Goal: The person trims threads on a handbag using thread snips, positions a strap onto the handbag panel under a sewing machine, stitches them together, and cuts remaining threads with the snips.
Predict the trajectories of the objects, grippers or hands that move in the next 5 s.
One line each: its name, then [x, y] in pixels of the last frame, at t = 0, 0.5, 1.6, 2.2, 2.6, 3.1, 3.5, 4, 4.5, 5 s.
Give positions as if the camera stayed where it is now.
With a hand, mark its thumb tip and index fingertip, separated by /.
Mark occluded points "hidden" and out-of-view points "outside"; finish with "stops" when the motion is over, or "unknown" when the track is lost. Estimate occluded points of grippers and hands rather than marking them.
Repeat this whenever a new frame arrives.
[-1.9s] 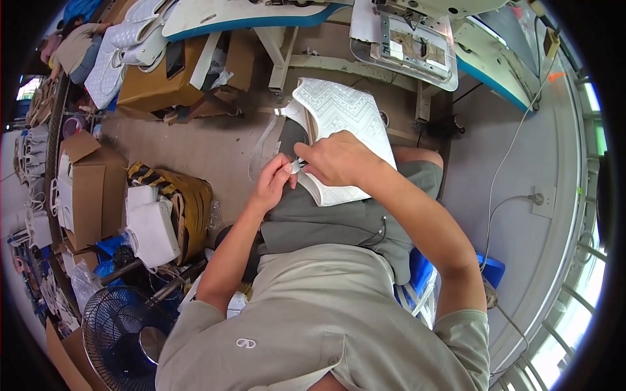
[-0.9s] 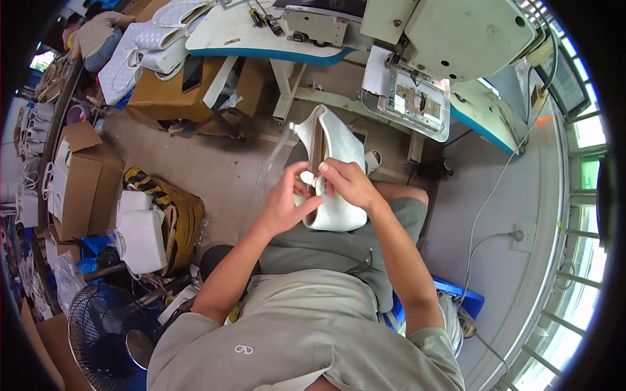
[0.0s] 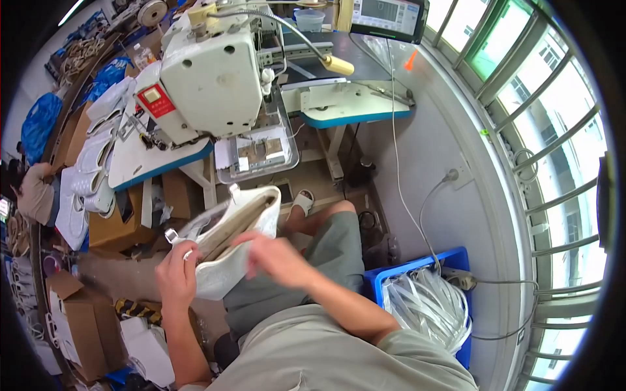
white embossed handbag: [227, 244] [227, 244] [250, 263] [257, 287] [264, 280] [255, 273] stops
long white strap with metal rings: [318, 83] [318, 83] [494, 181] [421, 229] [346, 257] [277, 235] [275, 238] [262, 292] [247, 273] [378, 203]
small white oval leather tab: hidden hidden hidden [407, 192] [267, 225] [267, 242] [268, 237] [270, 230] [272, 222] [300, 234]
left hand: [187, 250]/[188, 245] [197, 267]/[180, 257] [220, 240]/[222, 229] [247, 257]/[248, 251] [263, 263]/[278, 240] [266, 232]/[266, 235] [262, 238]/[263, 234] [262, 299]/[260, 302] [263, 248]/[286, 234] [303, 254]/[298, 255]
right hand: [252, 243]/[237, 247] [361, 102]/[368, 92] unknown

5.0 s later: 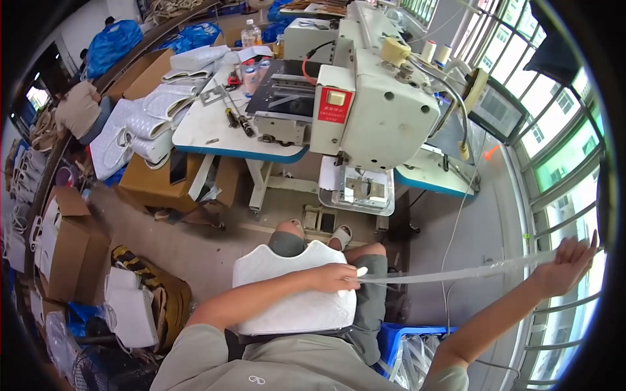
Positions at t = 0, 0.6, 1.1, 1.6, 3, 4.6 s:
long white strap with metal rings: [460, 274] [372, 287] [360, 291] [412, 314] [414, 324] [379, 332]
small white oval leather tab: [360, 273] [356, 275] [337, 297] [315, 321] [384, 276] hidden
left hand: [357, 291]/[349, 290] [353, 292]/[346, 284] [353, 287]/[342, 295] [307, 315]/[295, 315] [366, 285]/[375, 280] [378, 307]/[373, 312]
right hand: [593, 244]/[578, 258] [367, 288]/[372, 287] [356, 301]/[366, 287] [361, 339]/[372, 330] [395, 270]/[382, 266] outside

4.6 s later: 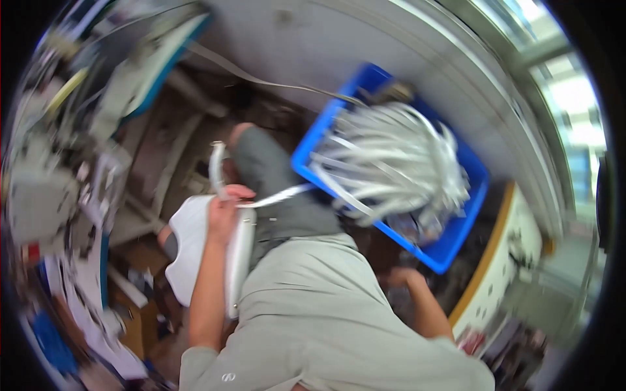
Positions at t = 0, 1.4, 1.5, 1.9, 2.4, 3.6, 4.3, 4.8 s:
long white strap with metal rings: [274, 198] [100, 97] [102, 101] [113, 127] [99, 130] [119, 118] [115, 127] [81, 151]
small white oval leather tab: hidden hidden hidden hidden hidden hidden [63, 268] [119, 235]
left hand: [233, 195]/[245, 196] [158, 143]/[127, 146] [159, 136]/[137, 131] [141, 148]/[158, 142] [129, 156]/[146, 155] [77, 248]/[74, 246] [70, 254]/[69, 258] [128, 250]/[125, 242]
right hand: [388, 266]/[387, 267] [69, 92]/[75, 90] [67, 92]/[73, 90] [106, 122]/[111, 109] [111, 140]/[119, 148] [143, 142]/[146, 142] [126, 142]/[135, 146] [96, 182]/[99, 178]

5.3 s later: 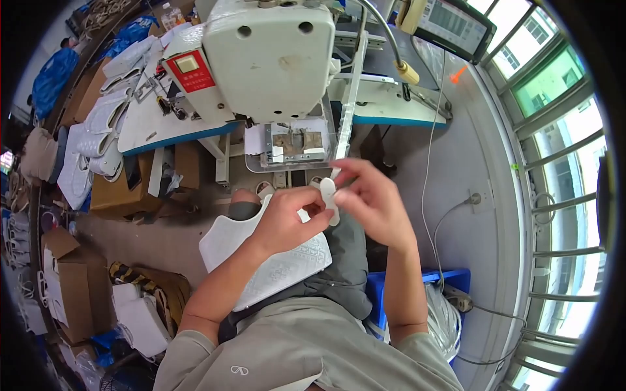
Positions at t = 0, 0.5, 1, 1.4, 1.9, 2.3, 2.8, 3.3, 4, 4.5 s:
long white strap with metal rings: [350, 103] [345, 111] [343, 121] [348, 120] [347, 119] [348, 114] [359, 118] [396, 97] [378, 102] [392, 116]
small white oval leather tab: [330, 198] [341, 190] [339, 195] [331, 199] [331, 195] [325, 194] [349, 195] [367, 176] [338, 187] [344, 175]
left hand: [330, 213]/[326, 211] [329, 202]/[325, 203] [313, 200]/[311, 208] [318, 198]/[302, 209] [317, 192]/[320, 183] [317, 195]/[323, 179] [329, 205]/[336, 188] [334, 220]/[341, 218] [329, 199]/[337, 201] [301, 206]/[294, 194]
right hand: [341, 189]/[339, 166] [349, 188]/[351, 180] [336, 204]/[335, 182] [329, 207]/[326, 189] [328, 202]/[326, 184] [331, 197]/[329, 187] [344, 196]/[345, 174] [365, 151]/[357, 137] [349, 161]/[342, 145] [364, 151]/[359, 137]

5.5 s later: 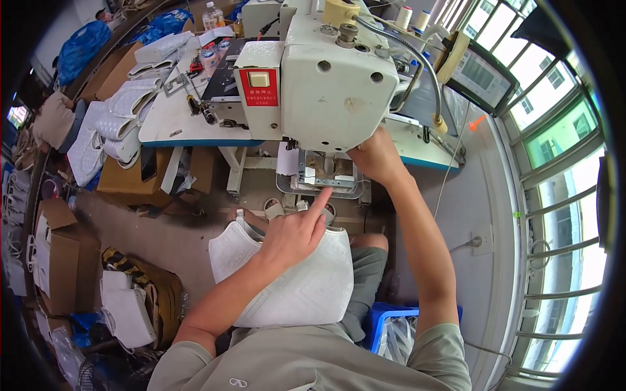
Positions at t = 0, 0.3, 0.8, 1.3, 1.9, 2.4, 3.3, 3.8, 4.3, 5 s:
white embossed handbag: [286, 274] [286, 268] [287, 259] [287, 259] [287, 259] [293, 270] [298, 250] [293, 242] stops
left hand: [322, 220]/[325, 189] [324, 215]/[325, 187] [326, 207]/[323, 189] [330, 204]/[324, 184] [330, 209]/[324, 190] [299, 250]/[286, 238] [284, 212]/[276, 199] [283, 184]/[272, 174] stops
right hand: [350, 146]/[340, 135] [347, 149]/[342, 139] [350, 155]/[342, 145] [365, 159]/[351, 143] [349, 175]/[332, 162] [342, 248]/[346, 247] [352, 208]/[362, 198] [359, 182]/[364, 179] stops

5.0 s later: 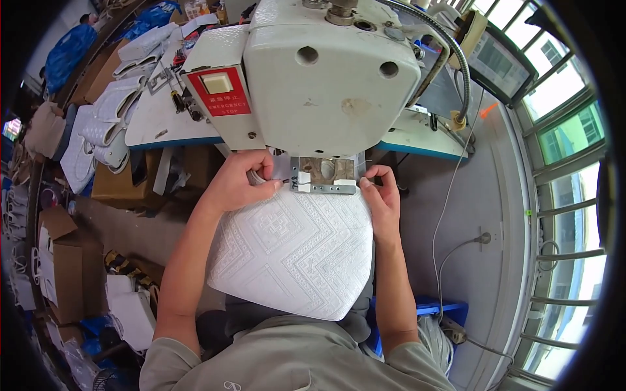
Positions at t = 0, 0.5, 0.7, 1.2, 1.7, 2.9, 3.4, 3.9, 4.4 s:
white embossed handbag: [291, 252] [287, 239] [286, 243] [292, 246] stops
left hand: [275, 188]/[262, 178] [243, 158]/[247, 154] [259, 171]/[254, 157] [278, 182]/[256, 181] [282, 185]/[256, 182] [300, 210]/[291, 183] [337, 202]/[325, 167] stops
right hand: [362, 181]/[367, 175] [364, 179]/[365, 172] [368, 175]/[365, 170] [363, 179]/[361, 176] [361, 177]/[363, 172] [355, 151]/[353, 135] [345, 149]/[340, 130] [344, 137]/[344, 124] [341, 152]/[337, 141]

